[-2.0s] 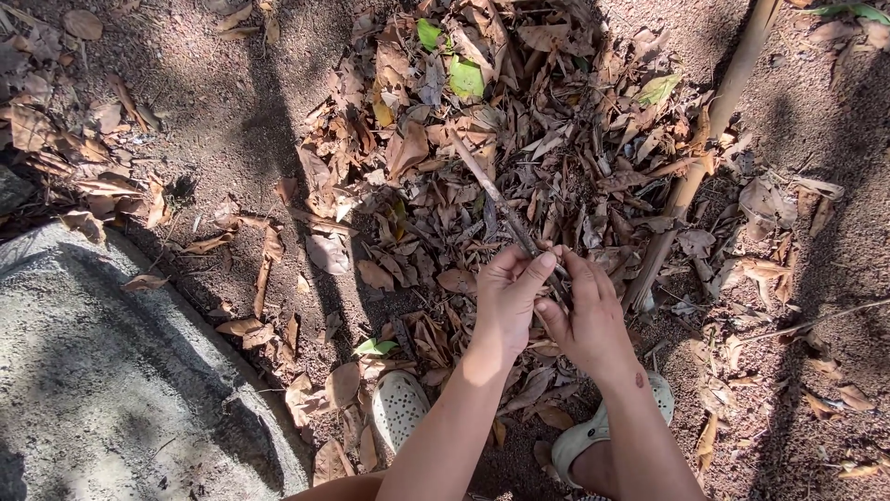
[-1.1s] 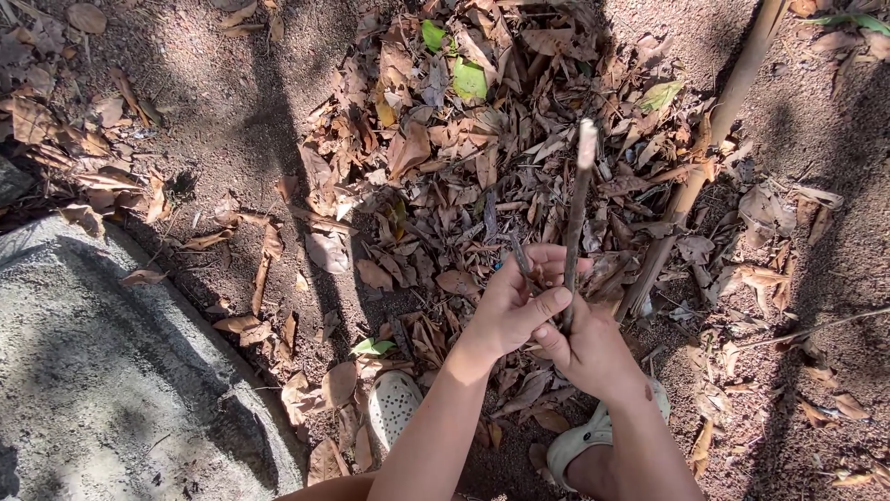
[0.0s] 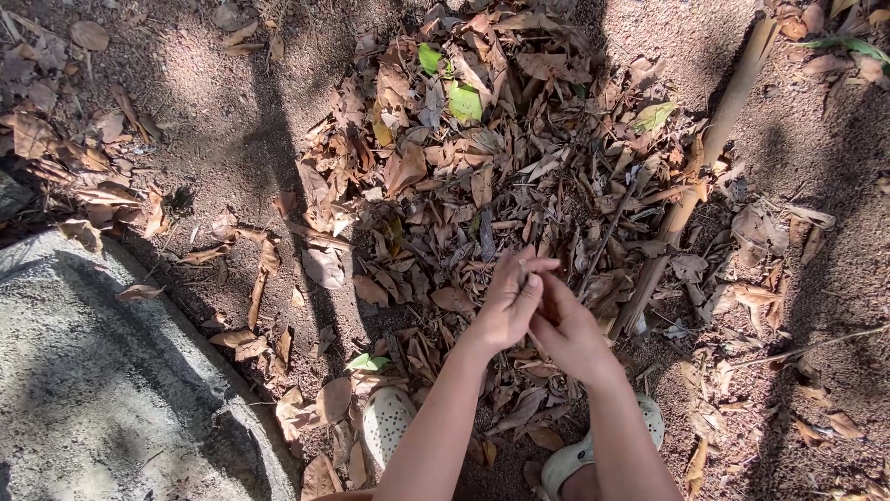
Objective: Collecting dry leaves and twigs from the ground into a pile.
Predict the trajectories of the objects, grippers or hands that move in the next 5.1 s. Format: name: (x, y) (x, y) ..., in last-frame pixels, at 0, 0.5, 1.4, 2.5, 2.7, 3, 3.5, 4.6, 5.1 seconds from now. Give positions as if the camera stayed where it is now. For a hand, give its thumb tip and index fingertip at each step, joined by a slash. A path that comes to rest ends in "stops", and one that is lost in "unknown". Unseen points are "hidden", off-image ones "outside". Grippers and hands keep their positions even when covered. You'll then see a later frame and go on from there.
long dark twig: (609, 237) (609, 237) (609, 237) (609, 237) (612, 245) (615, 246) (633, 260) hidden hidden
short thin twig: (523, 283) (594, 278) (483, 340) (558, 265) (556, 269) (553, 279) (548, 295) (464, 244) (478, 242)
left hand: (540, 277)/(555, 266) (482, 293)/(465, 270) (477, 215)/(465, 179) (503, 301)/(493, 288) (506, 289)/(497, 282) (534, 291)/(509, 279) (487, 283)/(477, 288) (460, 239)/(474, 245) (476, 248)/(490, 266)
right hand: (532, 309)/(537, 273) (578, 290)/(571, 284) (490, 348)/(489, 333) (561, 297)/(577, 277) (561, 294)/(572, 280) (556, 296)/(568, 278) (575, 292)/(588, 285) (527, 312)/(546, 281) (565, 272)/(566, 256)

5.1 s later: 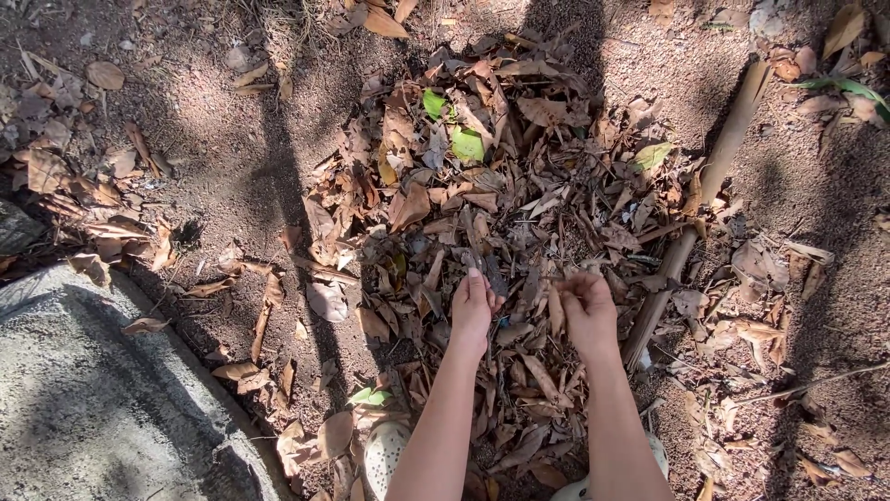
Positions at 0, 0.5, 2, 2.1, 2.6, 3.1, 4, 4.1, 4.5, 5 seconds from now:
thick bamboo stick: (697, 216) (697, 216) (645, 187) (643, 196) (532, 219) (677, 234) (738, 221) (756, 234) (755, 251) (755, 251)
short thin twig: (477, 264) (460, 282) (390, 290) (389, 286) (410, 280) (419, 286) (429, 285) (429, 287) hidden hidden
pile of dry leaves: (503, 248) (503, 250) (477, 252) (478, 251) (453, 250) (464, 251) stops
left hand: (474, 271)/(489, 288) (463, 274)/(473, 279) (406, 284)/(396, 279) (409, 282)/(410, 277) (424, 276)/(431, 276) (427, 282)/(430, 283) (438, 283)/(448, 289) (437, 283)/(446, 289) (449, 282)/(454, 290) (441, 284)/(448, 290)
right hand: (562, 296)/(564, 280) (559, 297)/(562, 286) (642, 336)/(662, 328) (619, 341)/(633, 331) (610, 358)/(628, 336) (586, 344)/(600, 343) (658, 339)/(679, 341) (670, 361)/(703, 359) (572, 321)/(590, 310) (618, 310)/(640, 308)

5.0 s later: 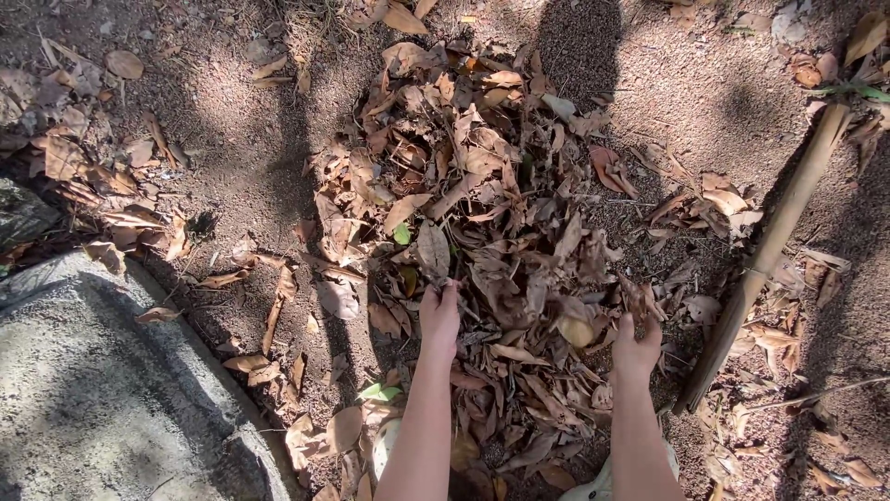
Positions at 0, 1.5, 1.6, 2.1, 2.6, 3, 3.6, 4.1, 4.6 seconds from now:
pile of dry leaves: (476, 245) (491, 234) (489, 232) (499, 207) (487, 205) (493, 203) (500, 216) (515, 223) (518, 221)
left hand: (449, 280)/(456, 286) (467, 326)/(438, 337) (492, 319)/(463, 327) (451, 255)/(432, 233) (382, 258)/(353, 269) (452, 178)/(397, 155) (535, 286)/(506, 254) (580, 323)/(580, 282) (476, 242)/(456, 227)
right hand: (628, 313)/(650, 312) (590, 322)/(601, 314) (552, 317)/(577, 314) (670, 266)/(645, 247) (679, 313)/(673, 308) (658, 297)/(652, 291) (590, 296)/(602, 289) (586, 299)/(575, 295) (684, 295)/(674, 291)

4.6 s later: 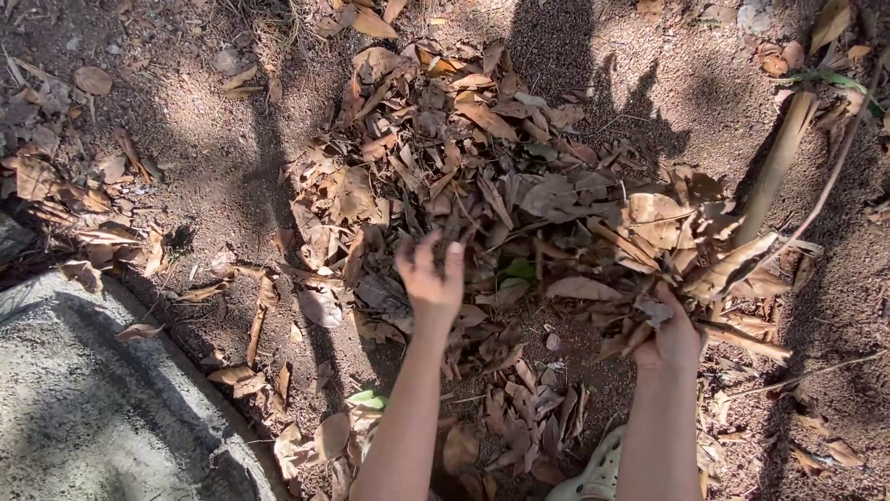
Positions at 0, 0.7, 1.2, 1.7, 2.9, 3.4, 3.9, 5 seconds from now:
pile of dry leaves: (498, 223) (496, 237) (504, 241) (506, 236) (501, 248) (495, 245) (495, 251) (488, 247)
left hand: (458, 245)/(437, 232) (536, 294)/(501, 266) (435, 240)/(394, 220) (555, 311)/(531, 282) (419, 271)/(419, 269) (446, 288)/(432, 283) (433, 299)/(431, 292) (429, 296)/(424, 293)
right hand: (662, 286)/(654, 282) (609, 305)/(611, 299) (633, 306)/(634, 299) (564, 326)/(573, 309) (664, 291)/(700, 289) (506, 333)/(517, 289) (631, 283)/(663, 282) (586, 291)/(613, 279)

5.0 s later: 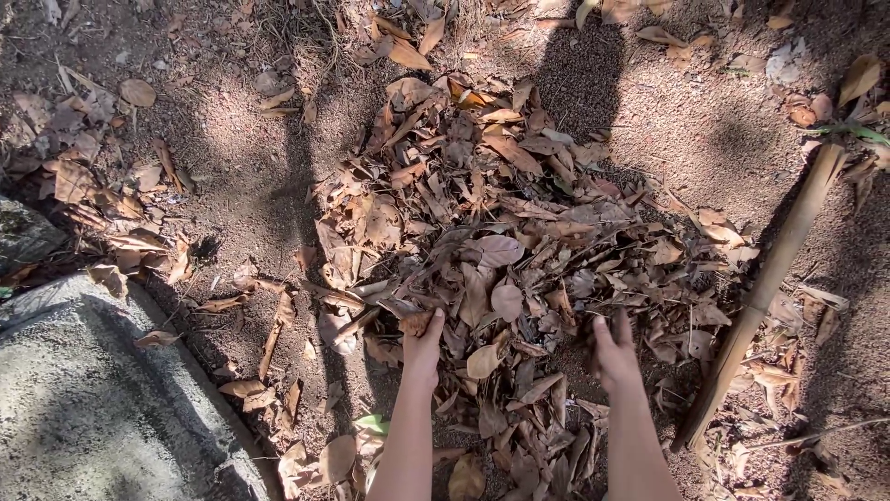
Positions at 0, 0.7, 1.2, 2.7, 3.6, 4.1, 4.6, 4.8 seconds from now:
left hand: (439, 312)/(433, 308) (433, 314)/(422, 317) (466, 301)/(459, 299) (484, 316)/(425, 266) (497, 334)/(474, 294) (474, 307)/(470, 281) (388, 294)/(388, 293) (423, 314)/(430, 317)
right hand: (596, 317)/(623, 307) (596, 303)/(612, 296) (467, 381)/(504, 300) (569, 335)/(576, 307) (523, 387)/(513, 363) (493, 394)/(505, 376) (559, 317)/(555, 293) (555, 335)/(559, 302)

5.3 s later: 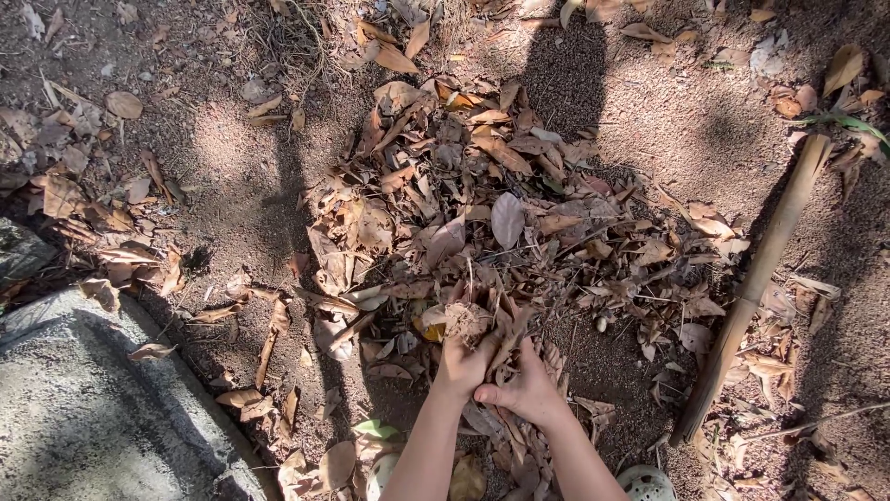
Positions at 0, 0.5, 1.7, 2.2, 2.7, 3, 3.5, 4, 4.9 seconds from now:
pile of dry leaves: (484, 264) (483, 267) (498, 275) (505, 268) (505, 271) (504, 272) (505, 275) (485, 279) (474, 263)
left hand: (495, 330)/(478, 293) (500, 347)/(486, 298) (426, 297)/(410, 277) (459, 314)/(436, 295) (481, 327)/(448, 296) (475, 345)/(458, 325) (464, 331)/(438, 311) (448, 332)/(430, 312) (433, 323)/(411, 310)
right hand: (480, 398)/(511, 315) (499, 382)/(509, 334) (557, 375)/(557, 323) (489, 365)/(491, 300) (522, 320)/(539, 269) (507, 379)/(510, 339) (614, 298)/(654, 282) (501, 378)/(502, 339) (476, 336)/(480, 293)

